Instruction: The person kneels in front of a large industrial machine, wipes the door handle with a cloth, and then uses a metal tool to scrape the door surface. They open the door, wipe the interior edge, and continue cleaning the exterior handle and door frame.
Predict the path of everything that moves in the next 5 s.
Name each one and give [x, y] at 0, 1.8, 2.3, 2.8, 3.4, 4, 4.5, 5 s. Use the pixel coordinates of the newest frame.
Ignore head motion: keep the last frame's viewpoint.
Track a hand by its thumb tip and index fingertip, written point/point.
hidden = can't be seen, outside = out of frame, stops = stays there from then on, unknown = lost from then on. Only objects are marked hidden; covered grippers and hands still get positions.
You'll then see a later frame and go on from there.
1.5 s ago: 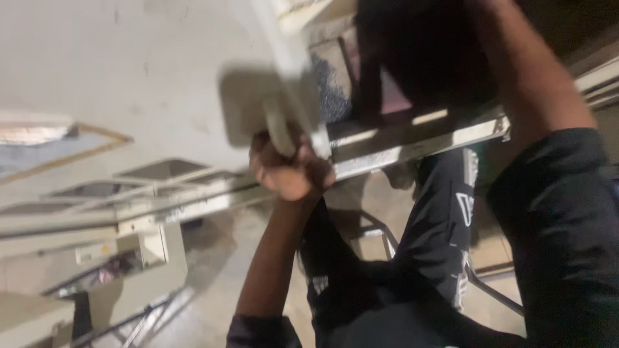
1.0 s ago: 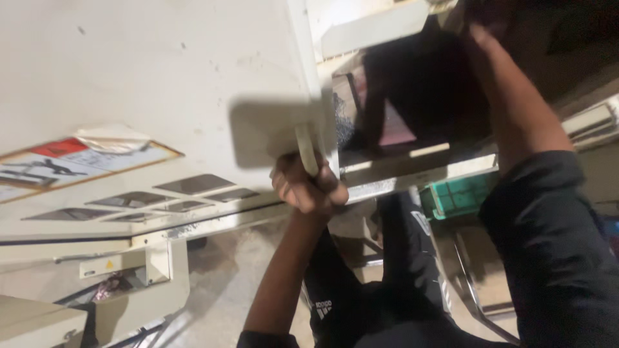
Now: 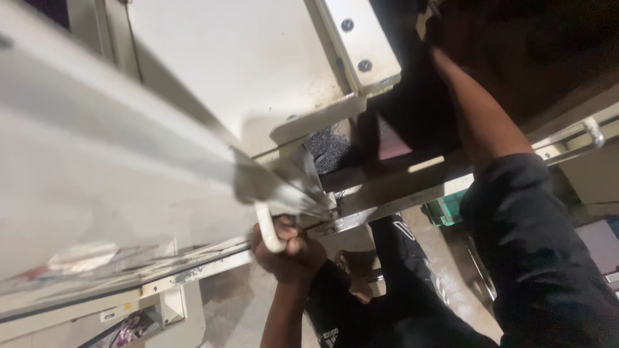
cream sliding machine door with windows and chrome handle: [592, 118] hidden hidden hidden [515, 78] [369, 82] [356, 86] [360, 105]
short steel rod: hidden hidden hidden hidden [417, 194] [348, 221] [339, 230] [573, 282]
left hand: [297, 240]/[292, 232] [263, 282]/[254, 274] outside outside [283, 257]/[265, 240] [306, 231]/[303, 207] [308, 234]/[303, 208] [363, 270]/[349, 252]
right hand: [423, 4]/outside [503, 131]/[507, 120] unknown

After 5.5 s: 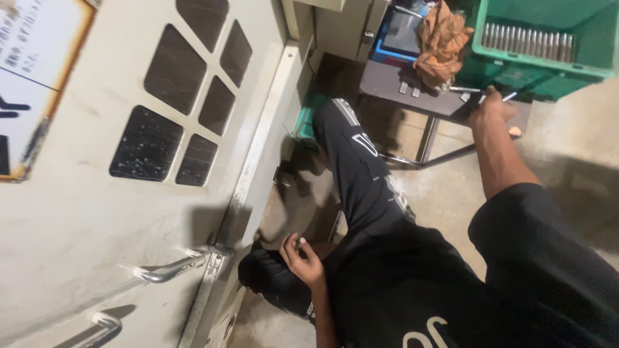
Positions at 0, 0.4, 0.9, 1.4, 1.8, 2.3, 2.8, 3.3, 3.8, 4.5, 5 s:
orange cloth rag: [441, 46] [441, 46] [441, 46] [441, 46] [441, 46] [441, 46] [450, 36] [417, 100] [348, 171] [314, 246] [312, 219]
short steel rod: [507, 98] [512, 99] [413, 153] [363, 184] [303, 221] [329, 238] [430, 60] [453, 128] [396, 161] [327, 200] hidden
short steel rod: [471, 91] [472, 90] [419, 137] [356, 184] [281, 241] [311, 256] [424, 62] [439, 131] [376, 166] [309, 204] hidden
left hand: [301, 239]/[295, 234] [300, 240]/[297, 236] [315, 214]/[313, 209] [282, 244]/[279, 238] [303, 230]/[291, 212] [327, 241]/[317, 222] [319, 236]/[307, 220] [336, 160]/[337, 138] [354, 194]/[347, 194] [285, 248]/[254, 242] [297, 222]/[269, 212]
right hand: [497, 77]/[505, 86] [517, 79]/[506, 85] [426, 124]/[418, 126] [312, 157]/[313, 165] [315, 221]/[302, 214] [331, 225]/[322, 220] [425, 73]/[447, 42] [427, 132]/[428, 125] [406, 225]/[388, 215] [334, 210]/[329, 219] [337, 237]/[322, 215]

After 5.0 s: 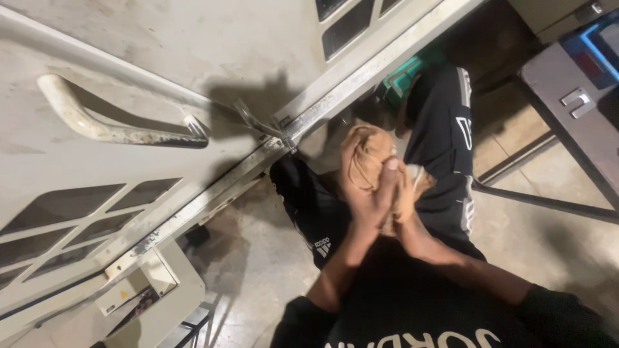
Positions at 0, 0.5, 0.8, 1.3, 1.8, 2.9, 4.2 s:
orange cloth rag: [379, 169] [364, 193] [360, 214] [344, 180] [382, 225] outside outside
short steel rod: hidden hidden hidden [379, 207] [422, 222] [533, 257] [594, 237]
short steel rod: hidden hidden hidden [381, 198] [429, 221] [541, 261] [610, 245]
left hand: [395, 164]/[372, 136] [367, 198]/[361, 165] [380, 215]/[370, 180] [359, 201]/[353, 170] [388, 245]/[394, 211] outside outside
right hand: [397, 201]/[390, 172] [362, 224]/[360, 174] [355, 211]/[339, 165] [389, 230]/[386, 194] [417, 236]/[411, 235] [529, 267]/[511, 271] [554, 211]/[570, 194]

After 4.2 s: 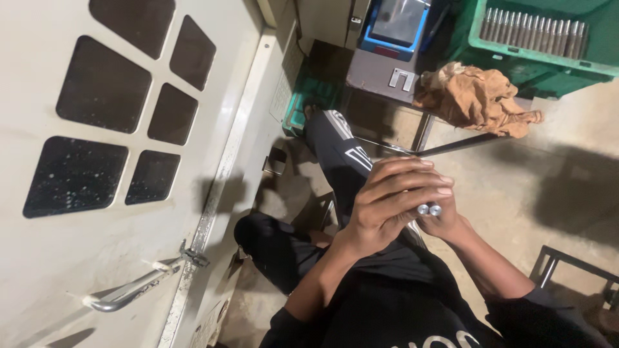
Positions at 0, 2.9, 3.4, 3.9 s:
short steel rod: [423, 210] [386, 129] [383, 131] [371, 128]
left hand: [421, 208]/[435, 190] [393, 129]/[395, 121] [390, 130]/[392, 121] [378, 127]/[381, 119]

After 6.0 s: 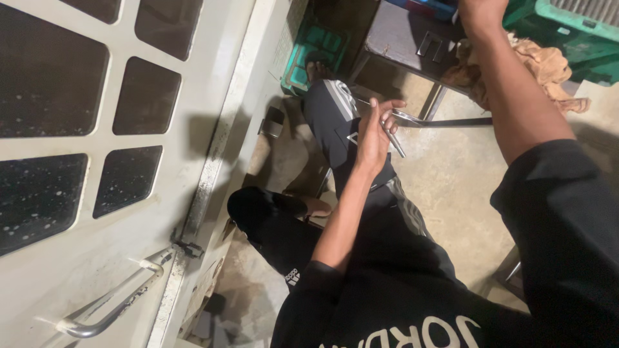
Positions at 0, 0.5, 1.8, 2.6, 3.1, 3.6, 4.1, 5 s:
short steel rod: [394, 140] [389, 136] [406, 142] [400, 160] [392, 157] [367, 179] [363, 237] [361, 279]
short steel rod: hidden hidden [414, 145] [446, 163] [618, 221] [446, 154] [408, 195] [393, 214]
left hand: [373, 95]/[405, 102] [371, 91]/[399, 94] [409, 138]/[421, 144] [382, 135]/[392, 137] [376, 137]/[391, 141] [400, 189]/[394, 172] [403, 226]/[392, 209] [401, 247]/[379, 235]

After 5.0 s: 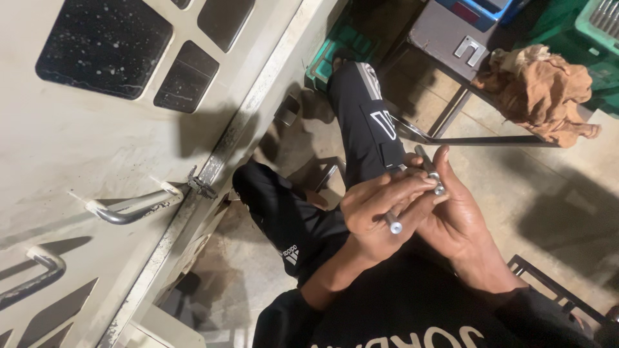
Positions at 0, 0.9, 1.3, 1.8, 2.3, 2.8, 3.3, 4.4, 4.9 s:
short steel rod: [393, 222] [375, 227] [352, 198] [352, 193] [350, 165] [350, 166] [359, 218] [359, 243] [355, 236]
short steel rod: [429, 170] [429, 171] [430, 168] [421, 166] [391, 185] [383, 202] [419, 169] [428, 183] [440, 183]
left hand: [436, 197]/[422, 177] [429, 211]/[414, 186] [403, 203]/[399, 192] [389, 188]/[390, 183] [337, 156]/[362, 164] [331, 154]/[359, 162] [416, 193]/[406, 175] [423, 220]/[409, 195] [417, 212]/[403, 188]
right hand: [451, 151]/[420, 162] [455, 151]/[422, 163] [443, 155]/[425, 156] [427, 157]/[416, 162] [381, 195]/[382, 185] [378, 212]/[370, 198] [435, 151]/[413, 158] [454, 165]/[424, 175] [471, 174]/[449, 186]

